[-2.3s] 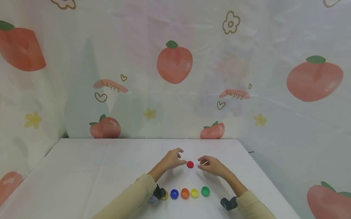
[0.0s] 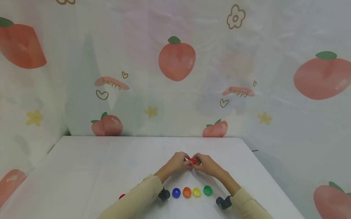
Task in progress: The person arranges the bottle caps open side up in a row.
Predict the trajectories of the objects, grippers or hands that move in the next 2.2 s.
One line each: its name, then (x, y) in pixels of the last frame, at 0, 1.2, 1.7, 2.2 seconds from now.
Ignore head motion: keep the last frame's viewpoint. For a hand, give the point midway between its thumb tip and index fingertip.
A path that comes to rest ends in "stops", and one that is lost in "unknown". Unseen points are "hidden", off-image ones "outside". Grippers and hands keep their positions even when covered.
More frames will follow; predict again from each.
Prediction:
red bottle cap: (192, 161) (201, 166) (206, 173) (210, 180)
left hand: (197, 161) (205, 168) (210, 172) (213, 180)
right hand: (198, 163) (206, 168) (211, 173) (216, 180)

